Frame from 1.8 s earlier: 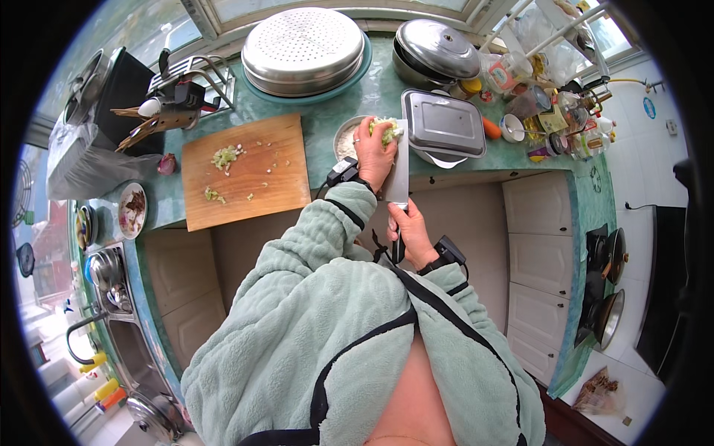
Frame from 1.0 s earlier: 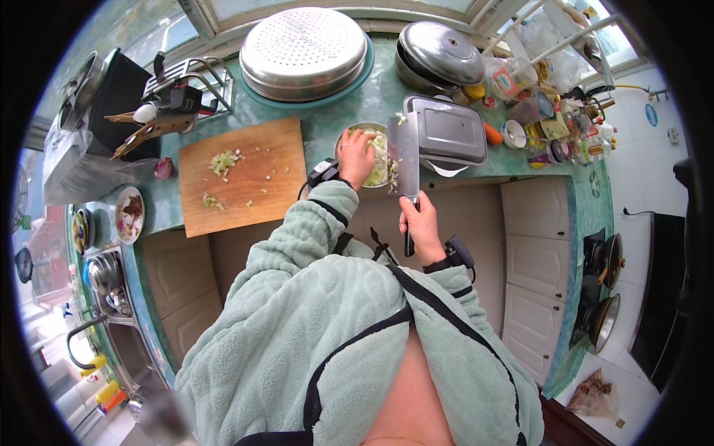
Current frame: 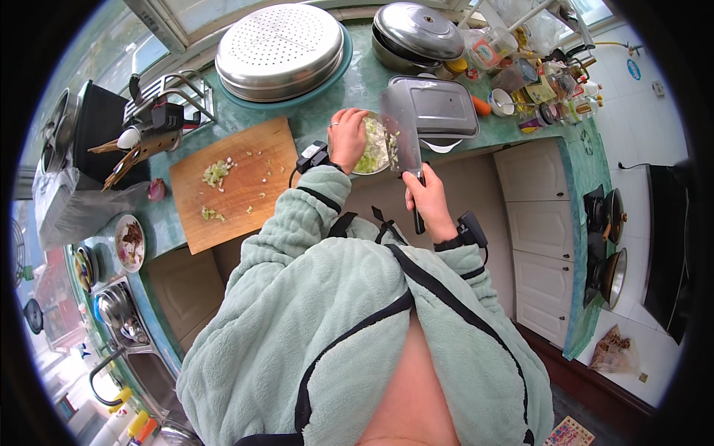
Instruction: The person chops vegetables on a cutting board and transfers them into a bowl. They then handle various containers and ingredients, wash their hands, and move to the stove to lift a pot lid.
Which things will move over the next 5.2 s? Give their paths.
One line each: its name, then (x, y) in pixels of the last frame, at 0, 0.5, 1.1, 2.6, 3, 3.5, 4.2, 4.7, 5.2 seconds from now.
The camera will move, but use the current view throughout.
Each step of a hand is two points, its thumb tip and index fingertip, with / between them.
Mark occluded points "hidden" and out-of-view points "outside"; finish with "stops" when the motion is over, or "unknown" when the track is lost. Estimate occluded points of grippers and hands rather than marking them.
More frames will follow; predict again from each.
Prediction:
steel cleaver with black handle: (406, 148) (392, 140) (390, 141) (345, 161) (294, 156) (256, 162) (281, 175) (245, 218) (251, 217)
small pile of chopped green onion: (216, 173) (216, 173) (216, 173) (216, 173) (216, 173) (216, 173) (218, 196) (220, 200) (230, 192)
left hand: (365, 124)/(366, 113) (386, 125)/(367, 103) (307, 104)/(310, 104) (269, 157)/(268, 149) (267, 207)/(245, 188) (226, 204)/(204, 192) (208, 181)/(204, 173) (221, 194)/(210, 180) (239, 178)/(227, 166)
right hand: (406, 174)/(408, 177) (391, 168)/(393, 172) (419, 181)/(419, 164) (375, 195)/(371, 184) (324, 185)/(321, 169) (279, 192)/(276, 175) (302, 197)/(302, 197) (257, 241)/(261, 244) (260, 238)/(265, 241)

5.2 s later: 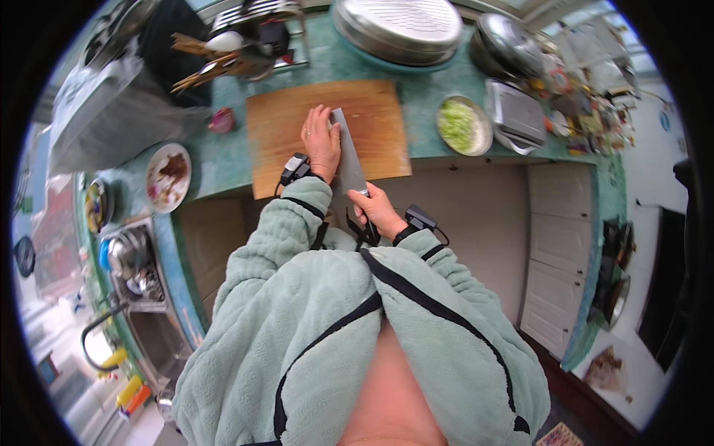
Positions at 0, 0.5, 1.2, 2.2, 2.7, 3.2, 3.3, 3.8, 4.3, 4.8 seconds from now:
steel cleaver with black handle: (349, 167) (500, 169) (517, 145) (353, 108) (356, 115) stops
left hand: (337, 126)/(329, 110) (490, 123)/(490, 114) (366, 101)/(362, 99) (366, 115)/(369, 115) (461, 127)/(467, 119) (466, 111)/(462, 106) (465, 105)/(467, 110) (457, 91)/(451, 90) (481, 112)/(471, 98) (559, 181)/(554, 190)
right hand: (351, 193)/(354, 197) (485, 191)/(484, 195) (505, 173)/(502, 175) (368, 144)/(360, 130) (494, 140)/(492, 132) (478, 130)/(480, 112) (470, 134)/(471, 113) (475, 134)/(470, 119) (514, 159)/(520, 144) (581, 221)/(584, 213)

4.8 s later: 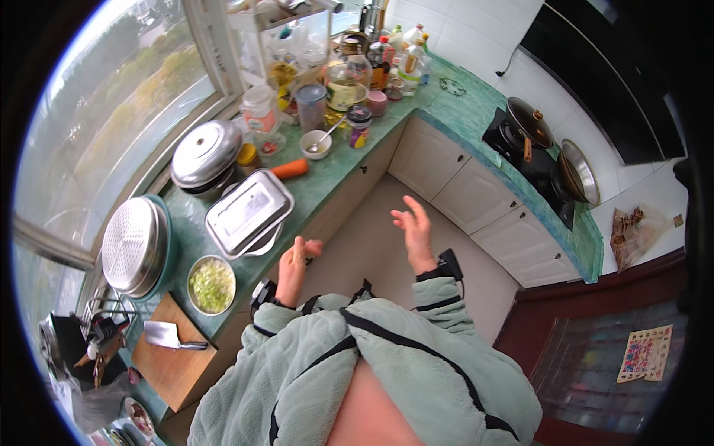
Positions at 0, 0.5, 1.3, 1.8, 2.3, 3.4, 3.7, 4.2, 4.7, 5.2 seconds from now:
blue and white salt bag: hidden (424, 71) (424, 71) (417, 80) (454, 59) (303, 159) (300, 178) (265, 205) (217, 243) (217, 258)
left hand: (302, 240)/(317, 246) (372, 179)/(369, 168) (374, 105)/(377, 106) (379, 88)/(383, 93) (390, 87)/(393, 88) (313, 172)/(300, 168) (317, 178)/(304, 181) (256, 244)/(255, 232) (207, 323)/(195, 284) (204, 304)/(193, 278)
right hand: (406, 213)/(406, 198) (463, 179)/(462, 172) (445, 79)/(453, 78) (422, 80)/(424, 76) (460, 63)/(459, 62) (340, 170)/(321, 178) (326, 174)/(315, 184) (297, 194)/(291, 201) (245, 226)/(242, 229) (228, 230)/(226, 229)

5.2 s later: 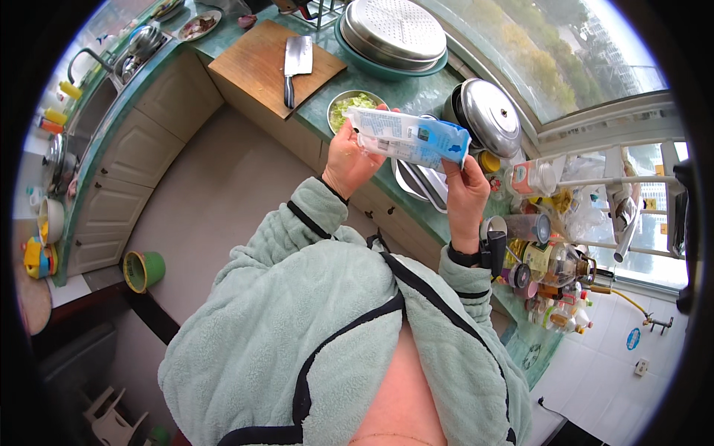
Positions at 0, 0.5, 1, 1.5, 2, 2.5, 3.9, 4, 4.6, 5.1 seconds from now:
blue and white salt bag: (408, 137) (420, 120) (419, 110) (436, 117) (427, 127) (432, 123) (459, 150) (459, 149) (428, 113) (402, 135)
left hand: (353, 115)/(385, 106) (370, 103)/(394, 98) (369, 97)/(388, 95) (375, 100)/(395, 95) (375, 106)/(396, 103) (372, 109)/(393, 103) (372, 82)/(377, 75) (372, 78)/(378, 72) (391, 125)/(394, 120) (367, 118)/(383, 109)
right hand: (446, 158)/(445, 153) (454, 145)/(455, 139) (453, 134)/(454, 127) (460, 144)/(460, 139) (459, 151)/(462, 142) (456, 153)/(458, 145) (448, 184)/(447, 178) (448, 183)/(446, 177) (419, 152)/(418, 142) (411, 153)/(414, 145)

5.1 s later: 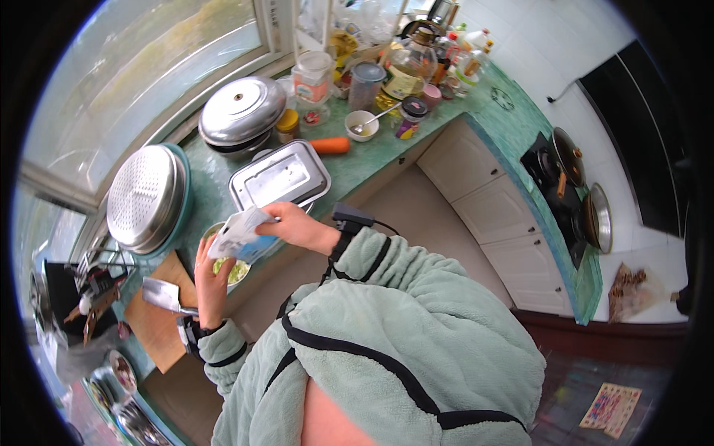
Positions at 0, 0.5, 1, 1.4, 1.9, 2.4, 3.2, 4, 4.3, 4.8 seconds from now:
blue and white salt bag: (243, 235) (484, 125) (457, 91) (456, 93) (454, 90) stops
left hand: (224, 260)/(218, 242) (194, 254)/(181, 244) (205, 243)/(198, 240) (223, 249)/(215, 242) (232, 260)/(224, 254) (212, 291)/(208, 270) (173, 274)/(180, 257) (187, 261)/(185, 251) (193, 254)/(186, 249) (215, 236)/(218, 228)
right hand: (262, 230)/(254, 225) (484, 133)/(483, 132) (458, 98)/(457, 96) (459, 100)/(457, 99) (458, 98)/(456, 97) (457, 102)/(454, 99) (210, 270)/(210, 262) (208, 274)/(205, 255) (213, 261)/(204, 245) (428, 127)/(429, 129)

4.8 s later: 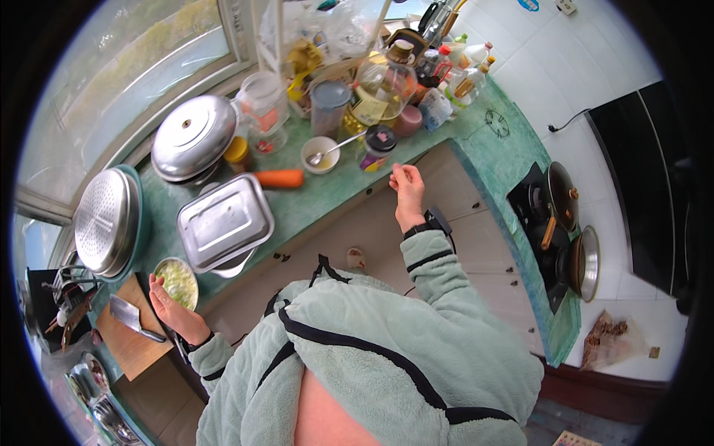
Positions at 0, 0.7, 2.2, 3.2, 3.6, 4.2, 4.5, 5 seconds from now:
large cooking oil bottle: (382, 91) (382, 91) (439, 64) (501, 113) (482, 102) (493, 96) stops
jar with black lid and purple label: (377, 146) (377, 146) (377, 146) (377, 146) (377, 146) (377, 146) (377, 146) (393, 144)
left hand: (155, 285)/(159, 275) (300, 166)/(299, 154) (303, 164)/(307, 155) (346, 160)/(345, 151) (361, 169)/(359, 160) (341, 158)/(338, 148) (359, 184)/(349, 166) (376, 179)/(367, 160)
right hand: (394, 165)/(396, 166) (431, 49)/(430, 44) outside (549, 74)/(539, 76) (532, 66)/(522, 67) (507, 79)/(506, 70) (390, 164)/(381, 131) (389, 167)/(392, 131)

